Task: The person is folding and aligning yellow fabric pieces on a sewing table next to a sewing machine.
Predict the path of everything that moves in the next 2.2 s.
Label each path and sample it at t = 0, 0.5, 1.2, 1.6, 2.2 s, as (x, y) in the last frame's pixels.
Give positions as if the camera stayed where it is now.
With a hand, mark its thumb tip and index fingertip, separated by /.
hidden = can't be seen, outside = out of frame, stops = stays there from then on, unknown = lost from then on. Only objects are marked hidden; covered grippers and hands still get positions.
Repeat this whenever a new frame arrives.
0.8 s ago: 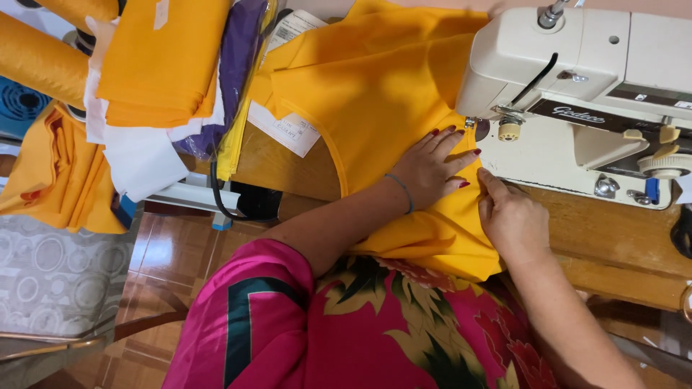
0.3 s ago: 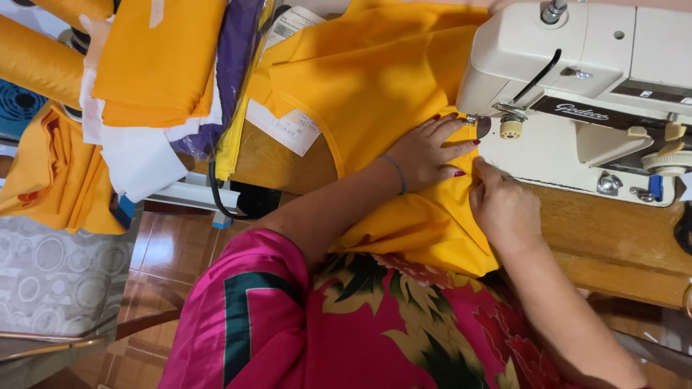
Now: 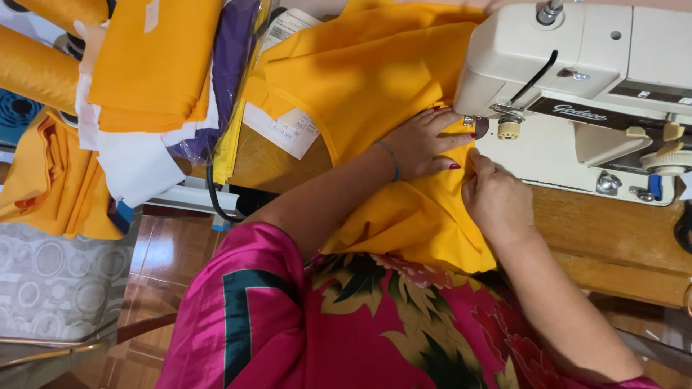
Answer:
yellow fabric garment piece: (383, 110) (377, 95) stops
left hand: (458, 165)/(476, 137) (445, 159)/(470, 135) (456, 167)/(469, 131) (460, 171)/(476, 144) (460, 171)/(477, 145)
right hand: (474, 178)/(477, 155) (466, 172)/(474, 150) (468, 178)/(475, 158) (469, 188)/(472, 160) (474, 195)/(473, 171)

